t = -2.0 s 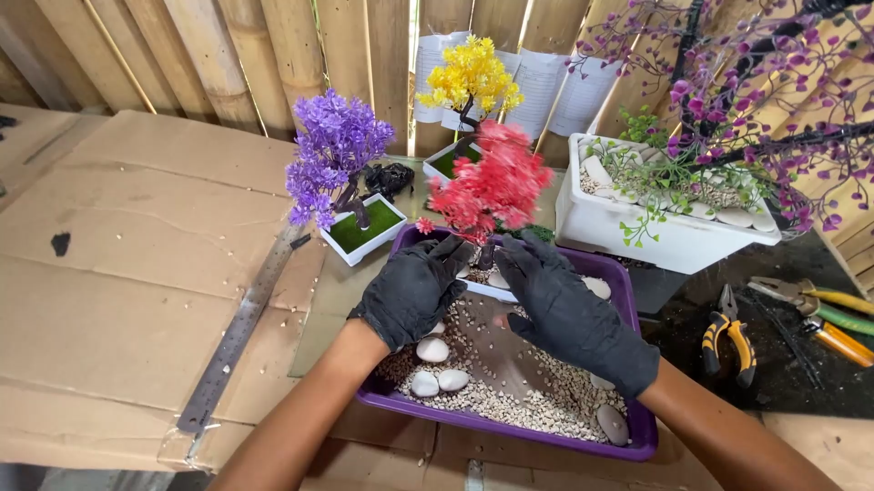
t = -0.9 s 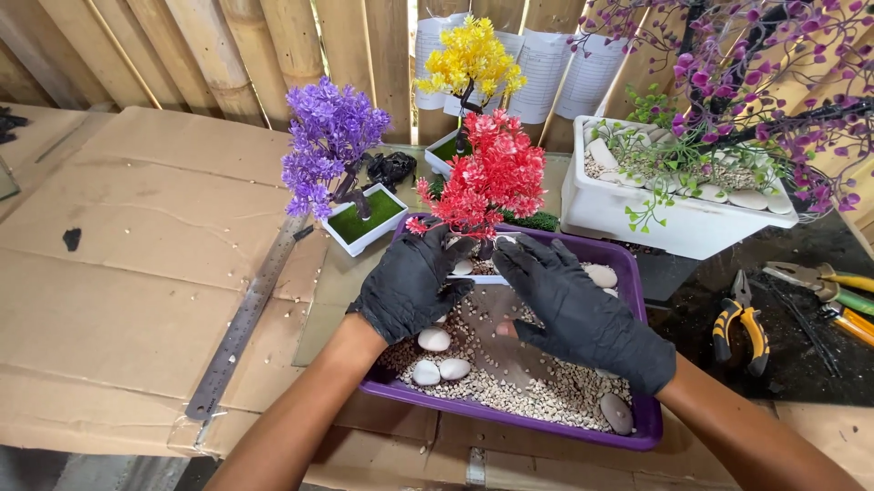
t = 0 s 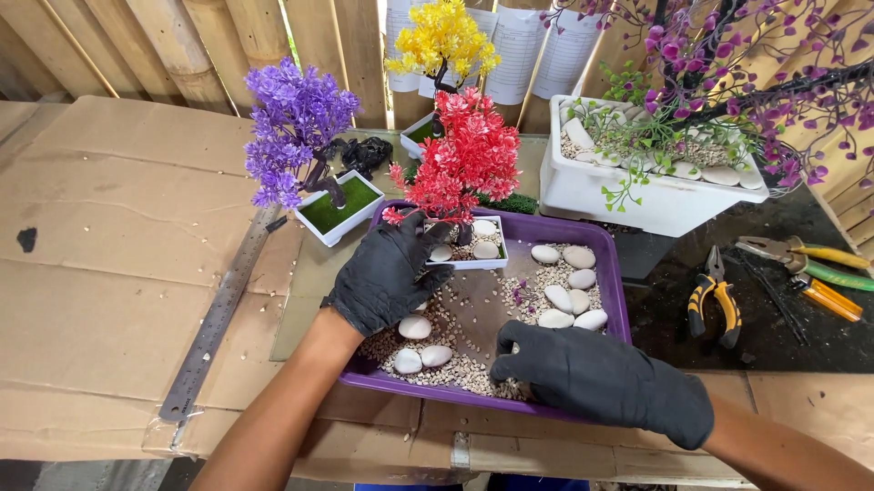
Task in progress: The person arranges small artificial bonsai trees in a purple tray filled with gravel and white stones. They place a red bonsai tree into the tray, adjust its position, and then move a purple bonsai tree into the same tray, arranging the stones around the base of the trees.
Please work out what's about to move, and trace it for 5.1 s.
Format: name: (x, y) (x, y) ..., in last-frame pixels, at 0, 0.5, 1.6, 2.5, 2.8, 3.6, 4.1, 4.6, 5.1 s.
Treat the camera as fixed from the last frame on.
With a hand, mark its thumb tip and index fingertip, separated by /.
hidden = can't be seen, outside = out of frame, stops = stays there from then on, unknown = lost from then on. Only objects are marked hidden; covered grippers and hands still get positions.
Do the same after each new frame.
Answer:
left hand: (447, 264)/(460, 225) (446, 265)/(454, 221) (464, 263)/(446, 205) (462, 265)/(441, 223) (470, 269)/(445, 225) (458, 275)/(453, 221) (462, 279)/(462, 224) (461, 283)/(461, 226) (457, 284)/(463, 229)
right hand: (532, 377)/(498, 376) (527, 362)/(519, 369) (486, 235)/(489, 212) (476, 296)/(477, 227) (465, 308)/(476, 234) (469, 299)/(468, 231) (473, 298)/(469, 241) (492, 314)/(471, 247) (464, 328)/(468, 261)

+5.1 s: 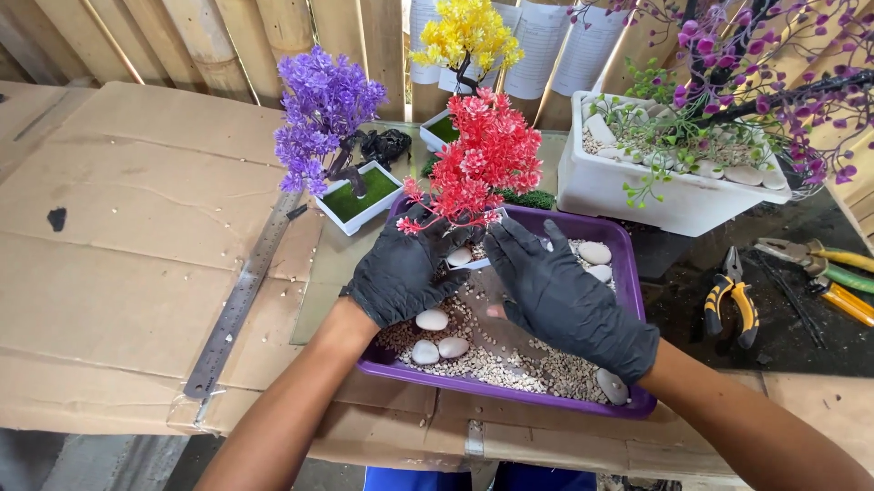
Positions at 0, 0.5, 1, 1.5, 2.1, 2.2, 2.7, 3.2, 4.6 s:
red artificial bonsai in white pot: (479, 179) (481, 176) (483, 176) (478, 176) (483, 185) (485, 189) (507, 205) (514, 214) (510, 204)
left hand: (478, 275)/(485, 221) (474, 275)/(485, 221) (472, 265)/(487, 224) (470, 263)/(488, 222) (488, 284)/(471, 202) (486, 286)/(471, 206) (473, 286)/(477, 226) (467, 284)/(485, 219) (494, 296)/(466, 235)
right hand: (482, 319)/(487, 253) (533, 325)/(528, 294) (581, 382)/(545, 352) (563, 380)/(552, 377) (527, 321)/(517, 317) (538, 312)/(517, 310) (517, 271)/(516, 262) (547, 266)/(549, 270) (543, 220)/(542, 203)

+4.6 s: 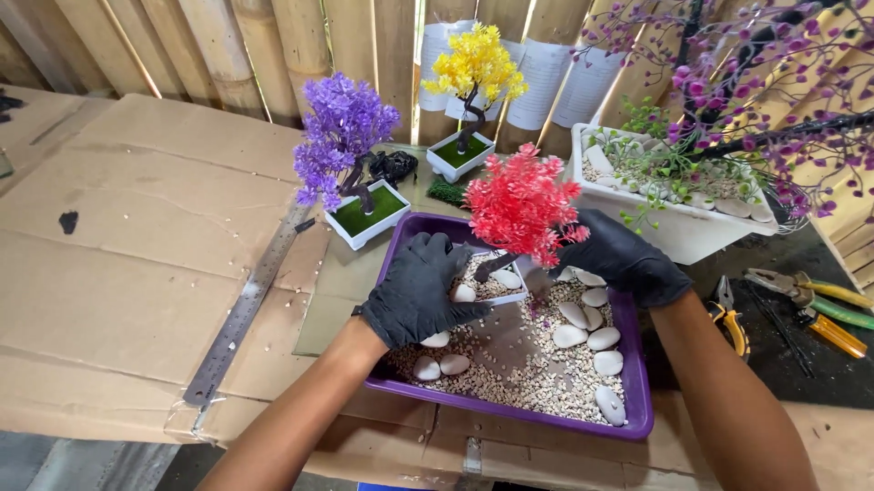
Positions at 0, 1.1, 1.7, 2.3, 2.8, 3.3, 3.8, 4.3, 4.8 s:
left hand: (496, 315)/(469, 255) (493, 300)/(485, 257) (486, 299)/(479, 253) (481, 294)/(478, 246) (491, 301)/(488, 250) stops
right hand: (544, 243)/(544, 227) (527, 236)/(523, 204) (529, 236)/(527, 205) (544, 248)/(532, 229) (516, 275)/(511, 249) (508, 282)/(502, 252) (515, 265)/(510, 237) (511, 269)/(504, 239) (515, 273)/(507, 252)

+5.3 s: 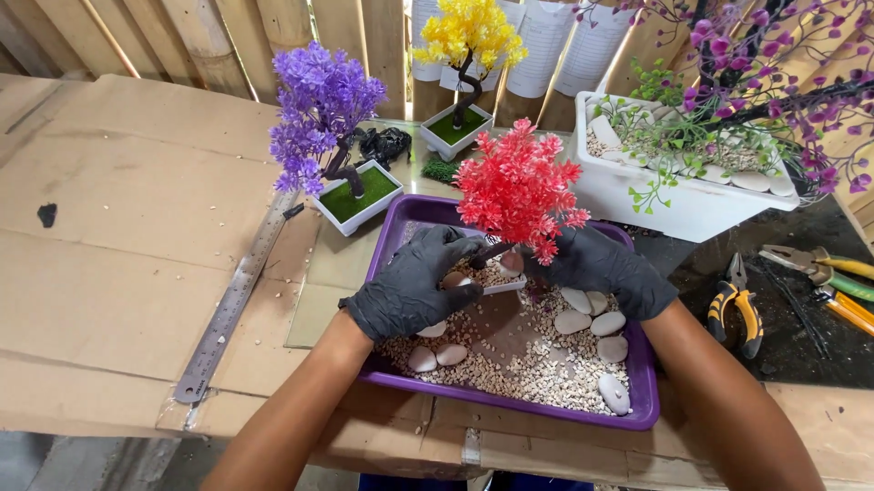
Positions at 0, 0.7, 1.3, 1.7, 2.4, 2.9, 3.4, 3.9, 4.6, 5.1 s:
left hand: (482, 285)/(488, 237) (484, 286)/(486, 245) (484, 285)/(487, 242) (482, 285)/(484, 241) (484, 285)/(481, 238) (489, 292)/(483, 231) (485, 294)/(485, 235) (491, 294)/(492, 244) (486, 294)/(489, 234) (460, 317)/(468, 263)
right hand: (506, 258)/(496, 231) (511, 261)/(503, 238) (509, 259)/(495, 237) (541, 257)/(520, 242) (541, 224)/(515, 221) (542, 225)/(512, 222) (529, 231)/(501, 230) (505, 280)/(490, 260) (488, 264)/(470, 235) (530, 284)/(546, 269)

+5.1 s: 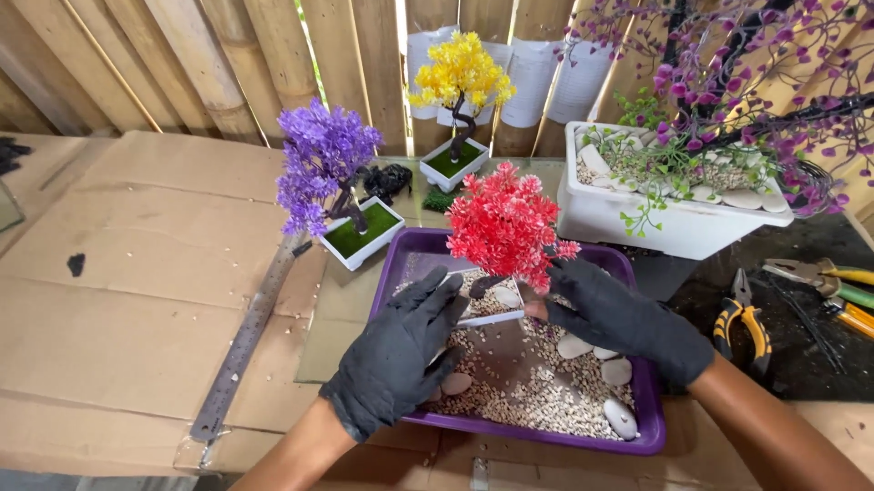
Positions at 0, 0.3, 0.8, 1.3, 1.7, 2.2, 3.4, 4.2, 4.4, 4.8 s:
left hand: (463, 347)/(468, 295) (470, 348)/(481, 298) (470, 346)/(484, 298) (469, 349)/(484, 300) (463, 331)/(458, 275) (479, 329)/(455, 274) (491, 345)/(483, 283) (508, 350)/(504, 298) (510, 361)/(499, 285) (515, 361)/(495, 277)
right hand: (530, 312)/(545, 296) (570, 324)/(577, 317) (530, 314)/(484, 290) (530, 378)/(497, 359) (575, 418)/(550, 418) (556, 388)/(534, 389) (558, 410)/(538, 413) (552, 391)/(552, 395) (555, 367)/(550, 367) (538, 312)/(536, 314)

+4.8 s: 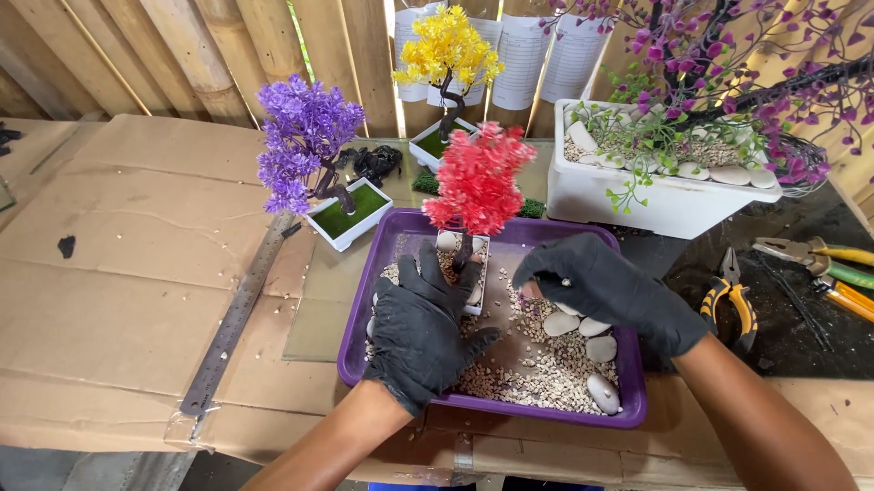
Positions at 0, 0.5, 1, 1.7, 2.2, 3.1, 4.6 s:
left hand: (499, 336)/(479, 253) (493, 331)/(478, 255) (487, 331)/(486, 263) (468, 321)/(454, 231) (461, 319)/(455, 237) (462, 308)/(450, 235) (476, 313)/(445, 237)
right hand: (521, 287)/(519, 289) (496, 233)/(496, 231) (492, 294)/(482, 254) (486, 302)/(480, 252) (483, 304)/(476, 251) (569, 364)/(519, 351) (521, 312)/(532, 319)

